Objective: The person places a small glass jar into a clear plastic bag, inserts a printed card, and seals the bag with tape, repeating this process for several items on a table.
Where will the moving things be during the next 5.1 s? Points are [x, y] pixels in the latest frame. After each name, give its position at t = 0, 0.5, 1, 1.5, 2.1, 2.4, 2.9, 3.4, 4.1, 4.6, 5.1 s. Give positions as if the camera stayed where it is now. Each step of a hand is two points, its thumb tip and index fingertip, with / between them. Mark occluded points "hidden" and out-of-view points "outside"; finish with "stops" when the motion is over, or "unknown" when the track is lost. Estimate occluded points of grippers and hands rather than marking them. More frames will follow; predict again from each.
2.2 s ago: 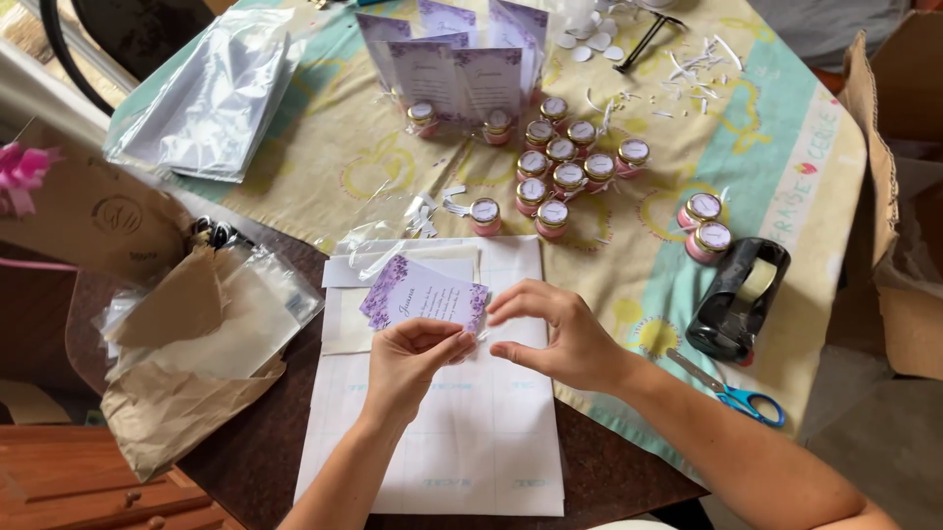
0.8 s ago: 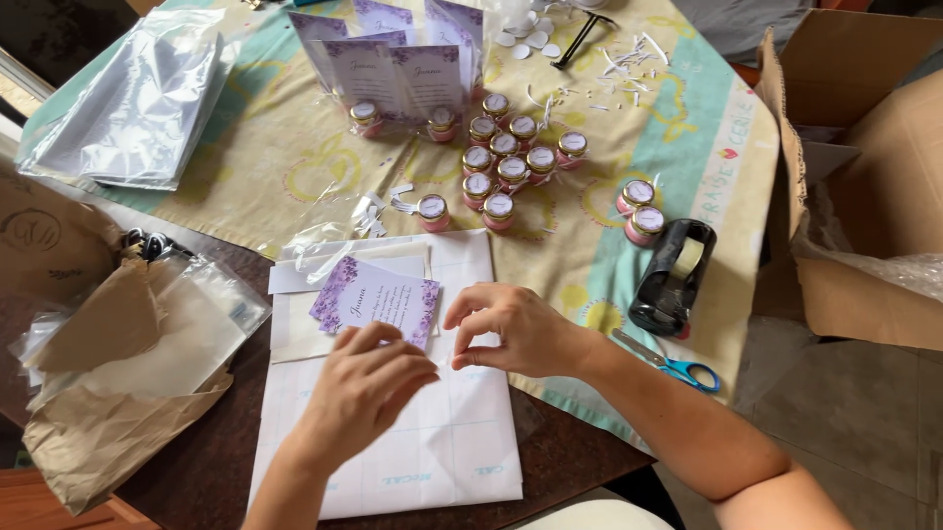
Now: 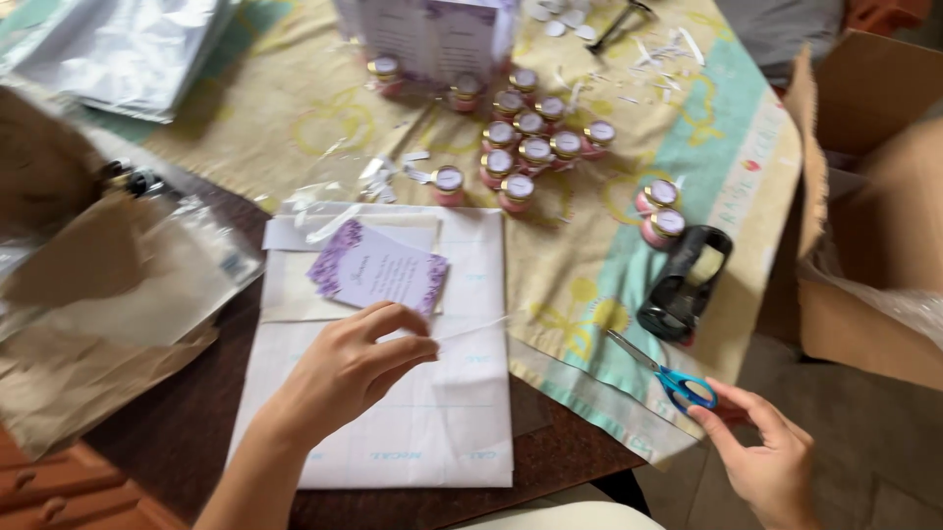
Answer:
clear plastic bag: [464, 353] [447, 399] [432, 396] [416, 400] [414, 375] [411, 361] [420, 360] [449, 359] [428, 364] [398, 401] [396, 388]
blue-handled scissors: [663, 374] [547, 314] [473, 303] [458, 336] [422, 342] [415, 340] [422, 334] [476, 338] [511, 224] [583, 282] [583, 282]
small pink jar with gold lid: [516, 193] [516, 193] [516, 193] [516, 193] [516, 193] [516, 193] [516, 193] [516, 193] [514, 192] [513, 191] [544, 235]
left hand: [429, 357]/[433, 353] [445, 360]/[446, 358] [458, 336]/[458, 325] [437, 352]/[434, 318] [400, 338]/[413, 330] [386, 309]/[403, 296] [395, 327]/[408, 322] [430, 353]/[431, 312] [415, 324]/[396, 332] [377, 362]/[382, 356] [361, 370]/[367, 373]
right hand: [695, 408]/[712, 381] [624, 317]/[593, 277] [480, 297]/[475, 298] [475, 316]/[472, 303] [440, 328]/[434, 310] [435, 331]/[423, 316] [432, 305]/[425, 293] [470, 319]/[466, 307] [543, 194]/[533, 175] [522, 212]/[552, 190] [555, 245]/[530, 229]

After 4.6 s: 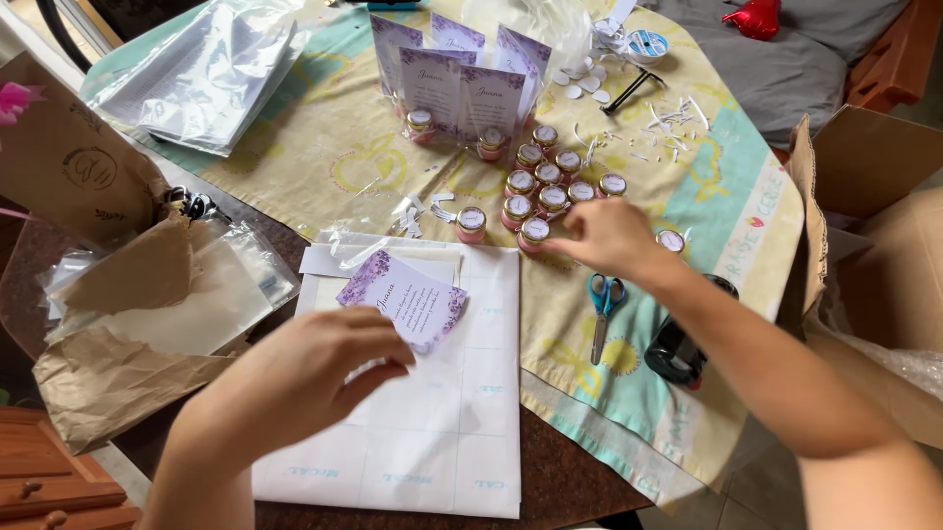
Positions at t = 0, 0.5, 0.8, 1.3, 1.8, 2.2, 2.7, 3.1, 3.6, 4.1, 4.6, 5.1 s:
clear plastic bag: [427, 412] [424, 402] [429, 415] [442, 411] [435, 409] [434, 407] [446, 386] [458, 383] [463, 384] [459, 360] [456, 357] [458, 330]
small pink jar with gold lid: [533, 234] [561, 276] [561, 278] [521, 241] stops
small pink jar with gold lid: [516, 212] [516, 212] [516, 212] [516, 212] [499, 194] [559, 314] [562, 314] [551, 261] [481, 300] [465, 320] [457, 367] [453, 324]
left hand: [412, 375]/[415, 371] [394, 383]/[398, 387] [395, 382]/[397, 385] [409, 377]/[411, 379] [406, 374]/[406, 380] [398, 388]/[400, 387] [382, 391]/[393, 391] [440, 367]/[434, 373] [449, 361]/[453, 351] [454, 339]/[454, 339] [477, 328]/[479, 327] [460, 362]/[434, 281]
right hand: [541, 253]/[569, 236] [570, 286]/[547, 269] [581, 289]/[556, 254] [527, 226]/[529, 210] [501, 191]/[511, 184] [569, 334]/[555, 299] [560, 327]/[578, 304] [567, 287]/[563, 244] [488, 324]/[494, 283] [460, 322]/[465, 296] [461, 381]/[458, 337] [459, 339]/[458, 306]

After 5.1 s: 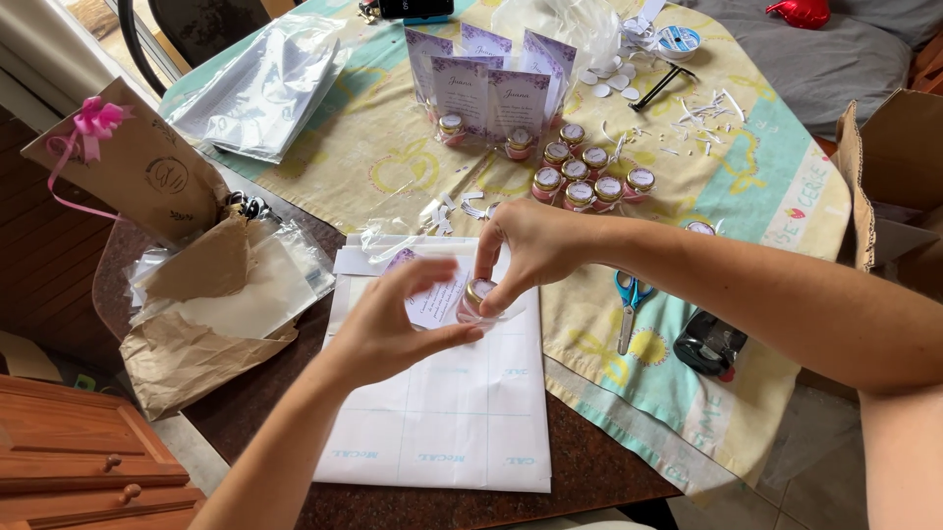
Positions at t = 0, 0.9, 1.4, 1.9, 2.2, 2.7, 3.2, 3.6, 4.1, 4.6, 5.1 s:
clear plastic bag: [483, 306] [480, 306] [459, 313] [485, 329] [495, 338] [499, 319] [507, 353] [514, 354] [519, 352] [520, 350] [512, 342]
small pink jar with gold lid: [479, 302] [484, 317] [453, 340] [464, 344] [474, 350] [471, 354] [480, 364] [483, 368] [492, 359] [483, 355] [488, 342]
left hand: [484, 333]/[461, 261] [483, 306]/[476, 300] [468, 302]/[465, 299] [467, 367]/[461, 326] [478, 373]/[471, 333] [485, 388]/[477, 346] [477, 387]/[474, 357] [484, 390]/[482, 364] [490, 383]/[486, 336] [499, 389]/[493, 343] [494, 372]/[481, 336]
right hand: [484, 315]/[484, 286] [477, 315]/[483, 293] [480, 270]/[489, 282] [518, 309]/[537, 308] [527, 339]/[530, 332] [543, 305]/[544, 304] [583, 308]/[558, 324] [514, 371]/[502, 358] [502, 387]/[501, 345] [493, 372]/[495, 340] [502, 362]/[504, 331]

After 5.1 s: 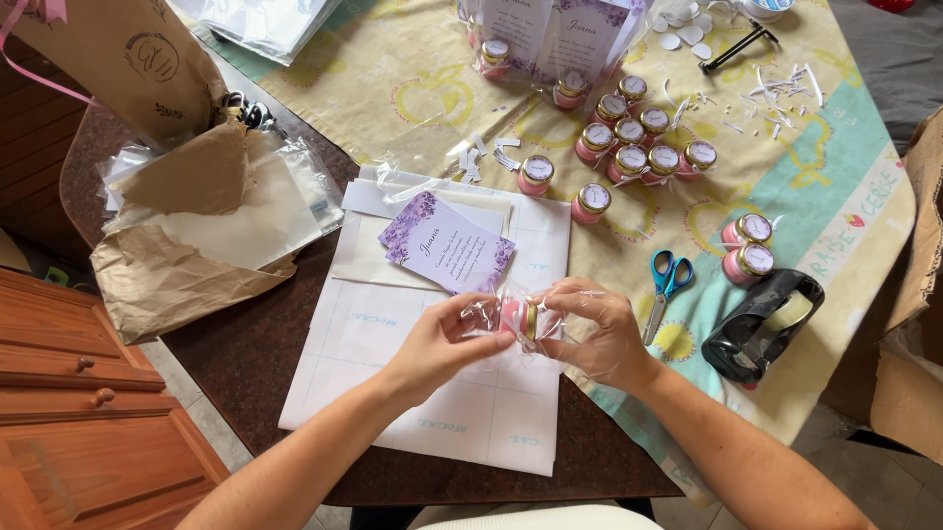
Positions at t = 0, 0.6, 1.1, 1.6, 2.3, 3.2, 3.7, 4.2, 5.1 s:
clear plastic bag: [545, 324] [547, 325] [544, 328] [537, 333] [527, 327] [520, 348] [526, 364] [523, 370] [537, 397]
small pink jar with gold lid: [519, 319] [516, 316] [503, 312] [492, 320] [505, 341] [511, 362] [501, 371] stops
left hand: [523, 354]/[509, 310] [518, 340]/[508, 312] [522, 344]/[515, 308] [523, 362]/[513, 312] [526, 379]/[514, 320] [477, 348]/[495, 323] [475, 360]/[487, 352] [474, 368]/[483, 368] [486, 396]/[489, 381]
right hand: [530, 343]/[538, 310] [529, 338]/[534, 293] [530, 325]/[528, 326] [528, 328]/[520, 328] [574, 296]/[559, 310] [573, 373]/[583, 348] [601, 379]/[609, 344] [583, 377]/[566, 357] [611, 305]/[599, 283]

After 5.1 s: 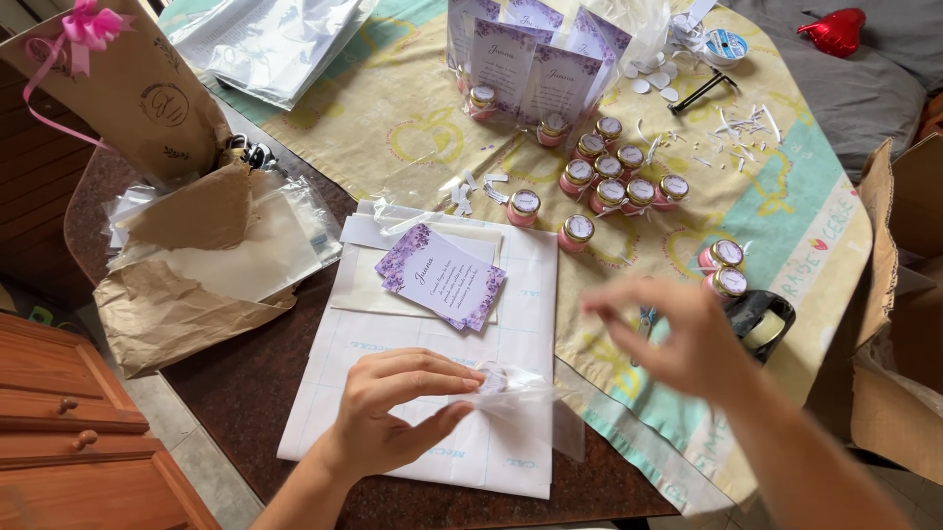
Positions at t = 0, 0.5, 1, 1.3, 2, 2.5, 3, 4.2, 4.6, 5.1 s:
clear plastic bag: [523, 405] [518, 408] [486, 392] [492, 392] [341, 344] [339, 346] [358, 331] stops
small pink jar with gold lid: [491, 383] [482, 390] [462, 375] [464, 375] [359, 354] [357, 348] [367, 336] stops
purple floral printed card: [445, 277] [447, 281] [447, 280] [450, 275] [539, 318] stops
small white adhesive strip: hidden hidden hidden hidden hidden hidden [494, 180] [551, 356] [547, 349] [542, 341]
left hand: [475, 406]/[479, 392] [497, 420]/[492, 415] [494, 417]/[486, 413] [494, 417]/[485, 413] [307, 288]/[304, 290] [356, 391]/[361, 314] [371, 383]/[344, 306] [546, 361]/[548, 348] [529, 335]/[533, 327] [527, 333]/[529, 329]
right hand: [589, 321]/[578, 301] [428, 294]/[418, 242] [405, 270]/[424, 238] [409, 249]/[420, 232] [497, 216]/[508, 201] [495, 212]/[501, 198] [499, 185]/[499, 173] [558, 357]/[562, 351] [528, 400]/[538, 388] [521, 377]/[528, 373]

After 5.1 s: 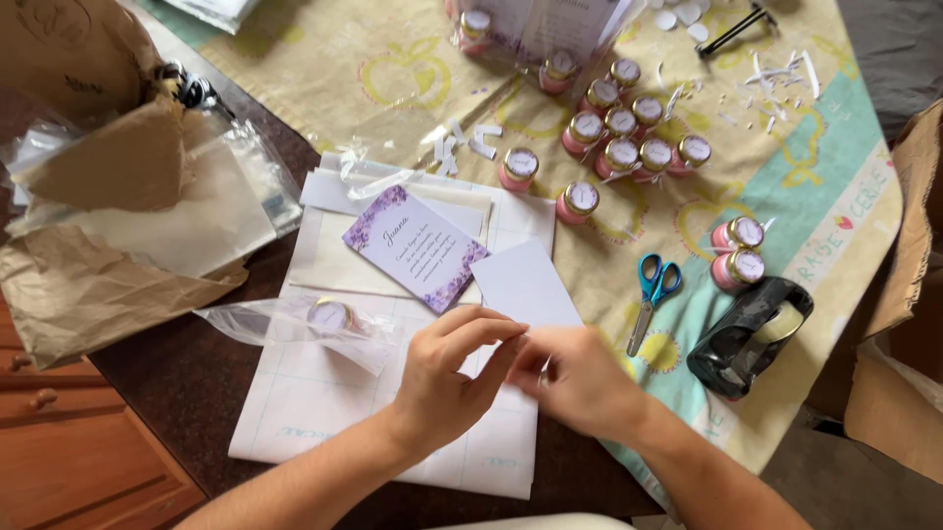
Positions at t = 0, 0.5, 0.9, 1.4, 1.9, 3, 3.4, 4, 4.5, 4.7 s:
small white adhesive strip: [535, 351] [530, 340] [557, 391] [559, 403] stops
left hand: [518, 337]/[521, 332] [522, 361]/[524, 339] [548, 406]/[555, 392] [543, 415]/[557, 403] [542, 415]/[554, 404] [540, 414]/[554, 402] [540, 414]/[554, 402] [539, 414]/[555, 404] [544, 413]/[559, 405] [551, 413]/[556, 399]
right hand: [508, 373]/[516, 368] [532, 356]/[531, 345] [567, 395]/[573, 381] [576, 416]/[570, 401] [575, 414]/[569, 402] [574, 415]/[568, 400] [574, 414]/[568, 399] [575, 416]/[570, 401] [567, 409]/[569, 394] [568, 411]/[572, 397]

